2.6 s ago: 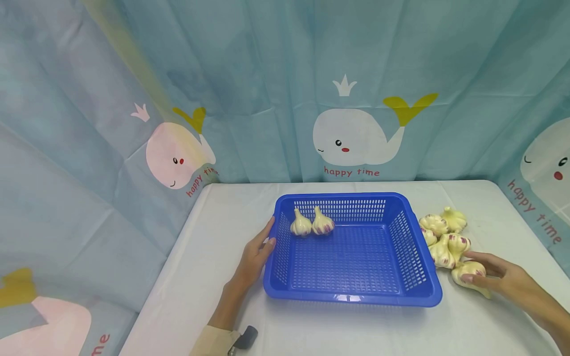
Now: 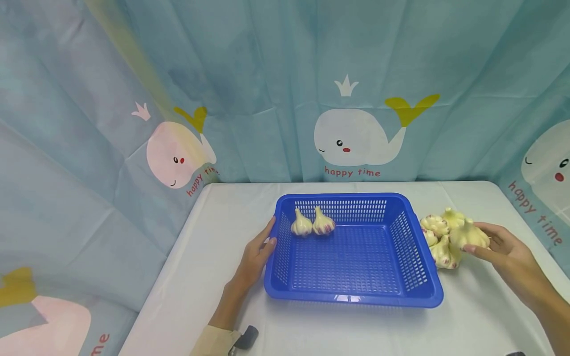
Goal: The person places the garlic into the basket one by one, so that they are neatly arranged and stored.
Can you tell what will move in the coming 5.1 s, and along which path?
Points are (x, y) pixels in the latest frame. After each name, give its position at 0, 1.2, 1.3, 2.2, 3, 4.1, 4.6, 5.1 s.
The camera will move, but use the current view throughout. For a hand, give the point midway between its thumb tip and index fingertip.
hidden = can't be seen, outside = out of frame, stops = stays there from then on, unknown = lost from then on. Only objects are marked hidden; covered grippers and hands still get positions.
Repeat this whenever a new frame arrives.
garlic bulb: (469, 237) (439, 205) (436, 203) (417, 182) (391, 178) (363, 186) (355, 197) (351, 204)
right hand: (465, 235) (442, 203) (440, 201) (418, 182) (391, 176) (363, 185) (353, 196) (348, 204)

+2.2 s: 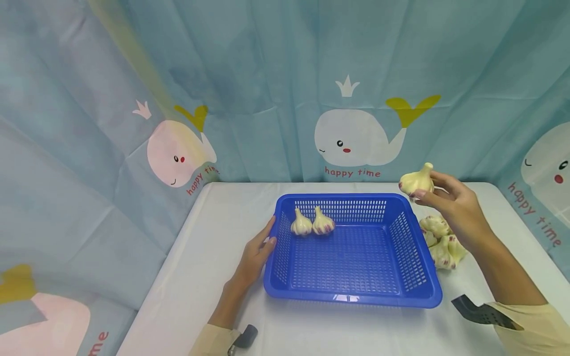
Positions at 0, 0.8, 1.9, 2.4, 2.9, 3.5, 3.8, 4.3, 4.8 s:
garlic bulb: (417, 183) (391, 178) (363, 186) (355, 197) (351, 204) (349, 213) (349, 217) (347, 223) (346, 226)
right hand: (418, 183) (391, 177) (363, 186) (353, 196) (348, 204) (347, 213) (346, 217) (345, 224) (345, 229)

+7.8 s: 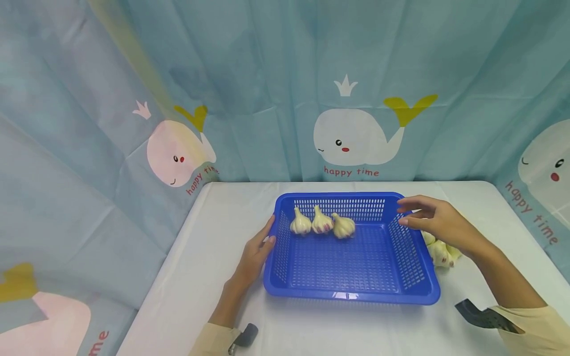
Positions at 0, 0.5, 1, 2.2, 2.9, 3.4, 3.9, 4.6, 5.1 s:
right hand: (397, 212) (417, 219) (430, 231) (446, 247) (445, 249) (442, 249) (439, 252) (441, 252) (447, 249)

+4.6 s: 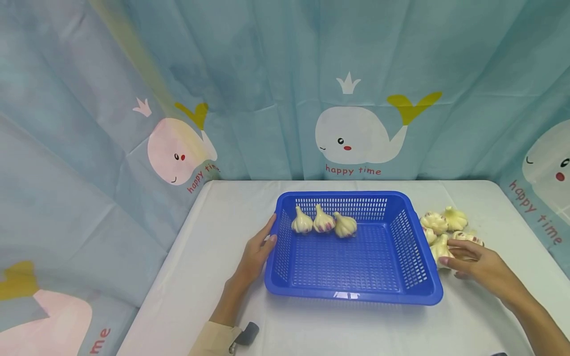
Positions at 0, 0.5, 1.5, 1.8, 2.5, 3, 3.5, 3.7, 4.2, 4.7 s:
garlic bulb: (443, 252) (446, 250) (451, 229) (446, 221) (432, 205) (426, 195) (415, 184) (409, 183) (398, 178) (388, 177)
right hand: (444, 252) (449, 248) (457, 227) (451, 220) (438, 204) (430, 194) (420, 183) (413, 180) (402, 175) (391, 175)

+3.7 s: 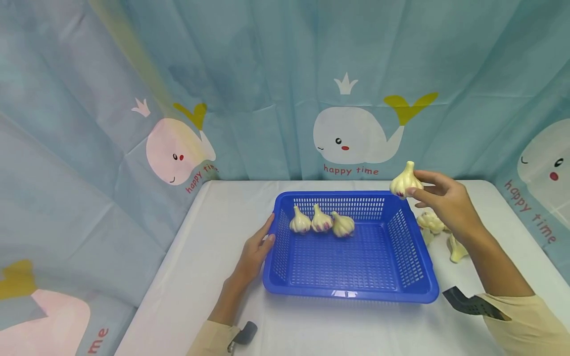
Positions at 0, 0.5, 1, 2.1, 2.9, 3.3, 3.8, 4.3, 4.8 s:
garlic bulb: (405, 183) (394, 178) (385, 177) (371, 187) (365, 200) (364, 207) (364, 211) (364, 215) (363, 221)
right hand: (410, 180) (398, 175) (388, 175) (372, 185) (365, 200) (365, 208) (364, 211) (363, 216) (362, 223)

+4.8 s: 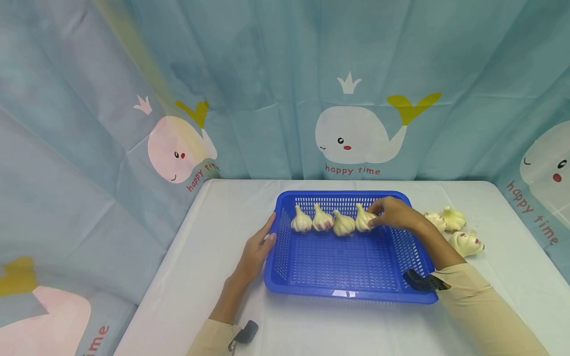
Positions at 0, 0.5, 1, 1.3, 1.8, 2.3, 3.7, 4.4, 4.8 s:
right hand: (364, 222) (364, 221) (366, 209) (368, 203) (381, 199) (404, 201) (464, 222) (469, 232) (469, 235)

